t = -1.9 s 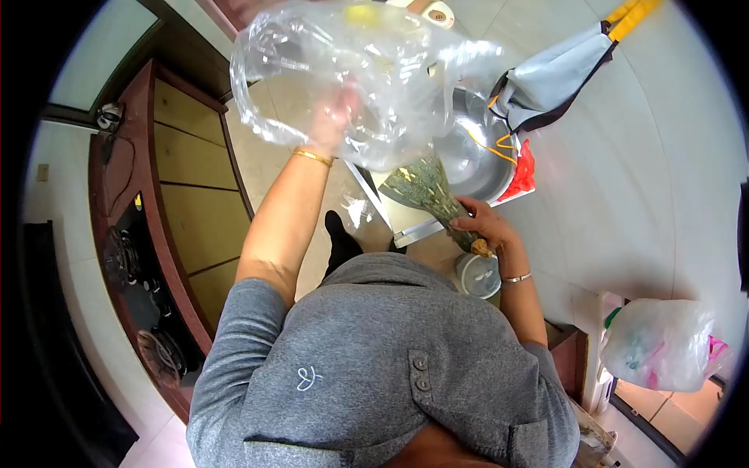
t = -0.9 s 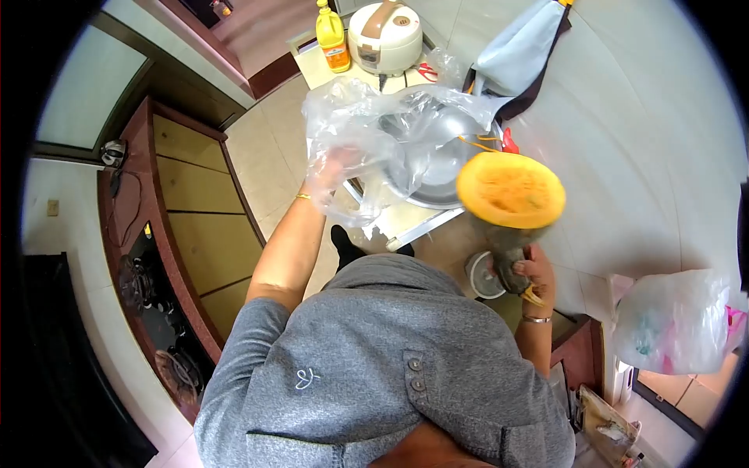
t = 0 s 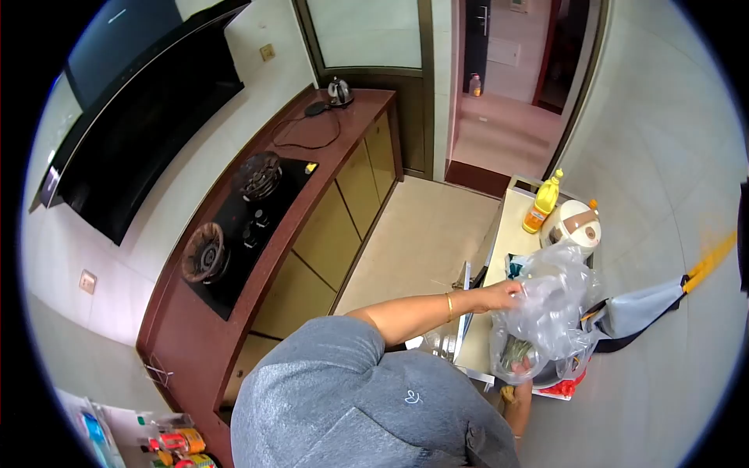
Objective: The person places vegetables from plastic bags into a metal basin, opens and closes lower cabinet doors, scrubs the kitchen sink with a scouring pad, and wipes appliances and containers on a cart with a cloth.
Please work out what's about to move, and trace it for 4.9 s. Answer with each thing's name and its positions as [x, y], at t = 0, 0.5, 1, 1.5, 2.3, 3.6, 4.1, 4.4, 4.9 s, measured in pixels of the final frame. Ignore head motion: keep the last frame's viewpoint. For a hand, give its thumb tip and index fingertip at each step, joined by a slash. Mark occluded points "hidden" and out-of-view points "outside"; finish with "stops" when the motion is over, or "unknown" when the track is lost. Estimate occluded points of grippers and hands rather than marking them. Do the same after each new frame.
cut pumpkin piece: [521, 349] [510, 320] [469, 267] [460, 242] [513, 322] [512, 340] stops
large clear plastic bag: [548, 310] [521, 299] [473, 272] [474, 261] [522, 321] [516, 344] stops
metal basin: [556, 351] [556, 351] [556, 351] [556, 351] [556, 351] [533, 332] [533, 336] [546, 336] [545, 350]
brown and pale blue apron with yellow straps: [638, 314] [638, 314] [638, 314] [638, 314] [638, 314] [638, 314] [638, 314] [638, 314] [636, 360]
small crumpled clear plastic bag: [590, 291] [590, 291] [590, 291] [590, 291] [590, 291] [606, 293] [590, 295] stops
left hand: [525, 310]/[537, 297] [510, 312]/[515, 313] [469, 273]/[478, 279] [475, 261]/[483, 264] [506, 306]/[502, 297] [497, 323]/[497, 315] [500, 323]/[497, 315] [534, 307]/[539, 286] [637, 363]/[632, 357]
right hand: [513, 365]/[517, 349] [494, 349]/[506, 327] [518, 343]/[523, 334] [523, 320]/[532, 305] [537, 346]/[553, 333] [632, 287]/[632, 290] [587, 296]/[605, 286] [587, 386]/[597, 383] [565, 430]/[574, 432]

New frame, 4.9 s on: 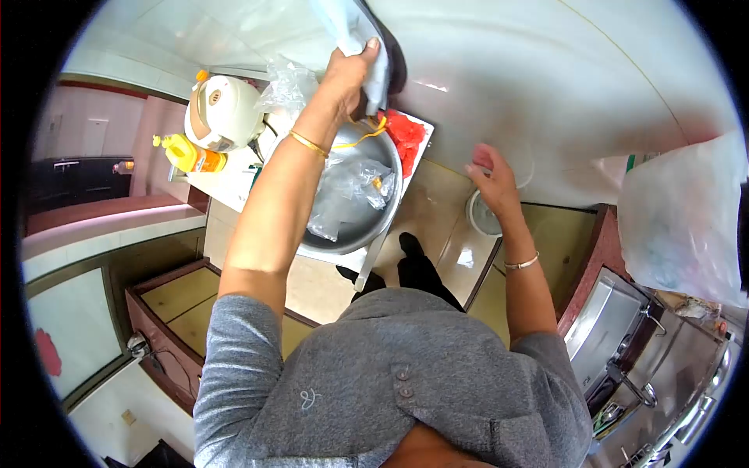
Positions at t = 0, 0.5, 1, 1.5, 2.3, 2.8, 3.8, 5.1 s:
brown and pale blue apron with yellow straps: [369, 47] [451, 80] [509, 135] [472, 127] [401, 91] [401, 91] [523, 151] [294, 97]
left hand: [379, 41]/[374, 44] [419, 58]/[426, 59] [453, 110]/[448, 111] [459, 169]/[460, 154] [361, 264]/[367, 269] [360, 268]/[366, 269] [358, 272]/[366, 278] [364, 269]/[372, 273]
right hand: [469, 165]/[479, 144] [515, 126]/[523, 111] [605, 150]/[611, 137] [492, 139]/[504, 111] [398, 204]/[407, 194] [386, 207]/[400, 204] [567, 142]/[573, 132] [369, 240]/[370, 233]

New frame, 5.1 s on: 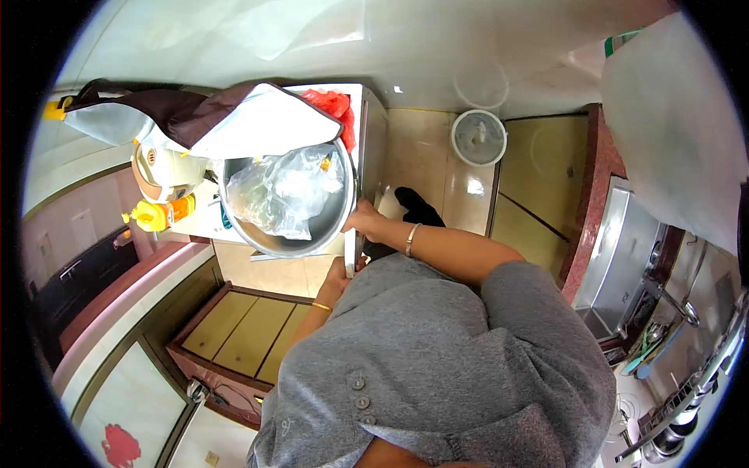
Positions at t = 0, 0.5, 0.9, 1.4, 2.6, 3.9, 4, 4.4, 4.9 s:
brown and pale blue apron with yellow straps: [211, 119] [211, 119] [211, 119] [155, 110] [231, 224] [246, 54] [240, 60] [248, 62] [248, 62]
yellow metal-framed cabinet door: [275, 256] [275, 256] [275, 256] [275, 256] [275, 256] [275, 256] [275, 256] [275, 256] [296, 260]
left hand: [352, 251]/[361, 253] [355, 244]/[364, 248] [349, 241]/[362, 246] [342, 307]/[346, 304] [280, 250]/[266, 192] [335, 309]/[338, 308] [345, 313]/[348, 312] [388, 335]/[387, 335] [349, 356]/[348, 349]
right hand: [339, 226]/[340, 216] [344, 221]/[341, 208] [363, 209]/[373, 206] [197, 156]/[174, 121] [438, 432]/[391, 405] [333, 131]/[321, 92] [321, 148]/[310, 123] [329, 276]/[323, 275] [300, 285]/[284, 272]

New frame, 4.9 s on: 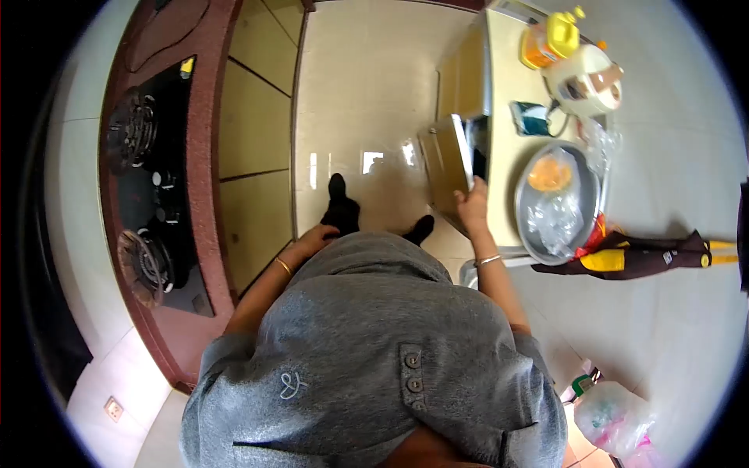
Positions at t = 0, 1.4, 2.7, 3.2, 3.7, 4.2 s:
yellow metal-framed cabinet door: [447, 164] [428, 189] [396, 241] [374, 228] [374, 228] hidden
yellow metal-framed cabinet door: [463, 73] [463, 73] [463, 73] [470, 72] [428, 49] [420, 20]
left hand: [335, 237]/[337, 230] [339, 19]/[334, 22] [489, 84]/[496, 75] stops
right hand: [459, 192]/[477, 177] [444, 145]/[442, 149] [371, 255]/[381, 260] [471, 111]/[484, 121] [386, 52]/[391, 57] outside/[383, 12]

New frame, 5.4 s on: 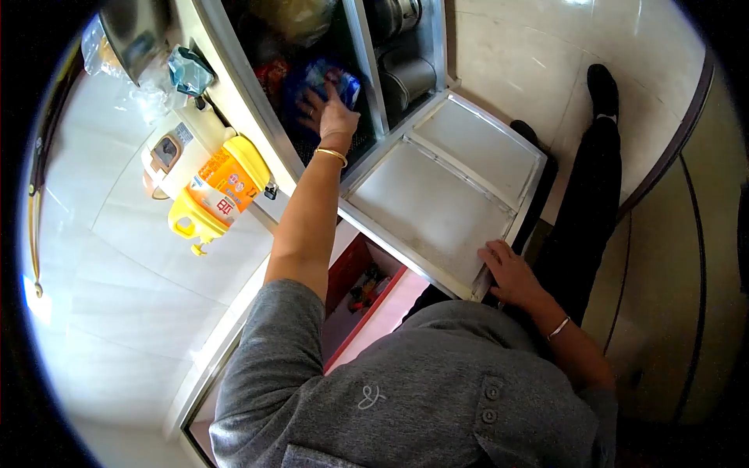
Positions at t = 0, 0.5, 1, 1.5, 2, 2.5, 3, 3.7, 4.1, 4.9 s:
yellow metal-framed cabinet door: [445, 193] [447, 193] [449, 189] [448, 189] [442, 188] [446, 186] [454, 181] [453, 186] [455, 190] [453, 179]
left hand: [354, 110]/[330, 81] [333, 133]/[325, 138] [337, 104]/[313, 99] [345, 41]/[322, 15] [343, 22]/[322, 3] [321, 38]/[306, 1] [259, 83]/[242, 51] [269, 78]/[261, 50] [271, 80]/[270, 58] [252, 83]/[249, 55]
right hand: [494, 285]/[484, 252] [495, 285]/[487, 251] [495, 287]/[489, 253] [494, 285]/[487, 251] [496, 281]/[490, 249] [493, 275]/[482, 253] [501, 265]/[498, 246] [504, 246]/[505, 238] [507, 244]/[504, 231] [505, 211]/[506, 199]

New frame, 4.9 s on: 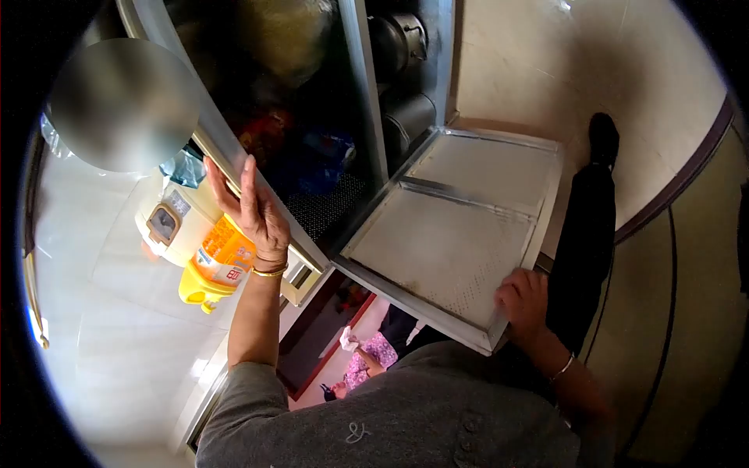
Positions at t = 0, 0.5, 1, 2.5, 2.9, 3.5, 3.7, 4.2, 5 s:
yellow metal-framed cabinet door: hidden hidden hidden outside [183, 48] [183, 48] [183, 48] hidden outside
yellow metal-framed cabinet door: [451, 234] [434, 153] [365, 142] [373, 156] stops
left hand: [259, 186]/[251, 156] [258, 222]/[225, 167] [275, 185]/[212, 170] [248, 202]/[204, 194] [242, 207]/[200, 206] [247, 205]/[213, 198] [248, 202]/[212, 192] [352, 275]/[307, 232] [314, 143]/[296, 99]
right hand: [500, 298]/[503, 294] [425, 186]/[406, 151] [312, 120]/[281, 67] [271, 105]/[318, 38] unknown

